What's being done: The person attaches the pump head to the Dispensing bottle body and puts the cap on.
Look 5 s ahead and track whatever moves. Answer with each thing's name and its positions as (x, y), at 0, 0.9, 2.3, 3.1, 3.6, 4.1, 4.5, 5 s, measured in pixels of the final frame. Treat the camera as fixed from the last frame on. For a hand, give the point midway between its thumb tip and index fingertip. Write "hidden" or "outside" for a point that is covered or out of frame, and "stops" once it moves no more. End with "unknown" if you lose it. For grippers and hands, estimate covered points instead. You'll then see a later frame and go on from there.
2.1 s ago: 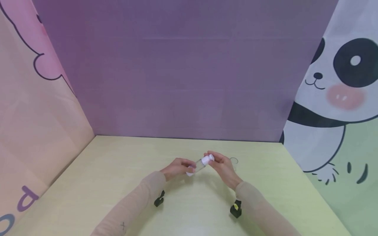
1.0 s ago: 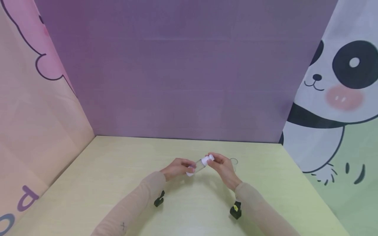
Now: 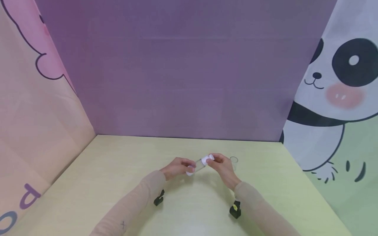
right hand: (209, 158) (208, 157) (207, 158) (205, 157) (206, 158) (205, 157) (206, 157) (222, 153)

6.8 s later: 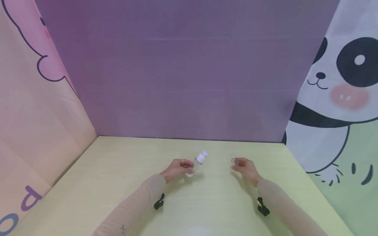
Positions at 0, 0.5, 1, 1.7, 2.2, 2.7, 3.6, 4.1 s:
clear bottle body with white base: (194, 167) (194, 168) (194, 168) (199, 168) (200, 167) (201, 167) (204, 168) (205, 167)
clear plastic cap: (234, 165) (235, 162) (235, 153) (227, 144) (214, 145) (211, 147) (210, 152) (209, 152)
left hand: (195, 167) (195, 168) (195, 168) (200, 168) (201, 167) (203, 166) (205, 167) (207, 165)
right hand: (234, 162) (235, 158) (236, 150) (227, 142) (217, 140) (214, 142) (209, 148) (209, 148)

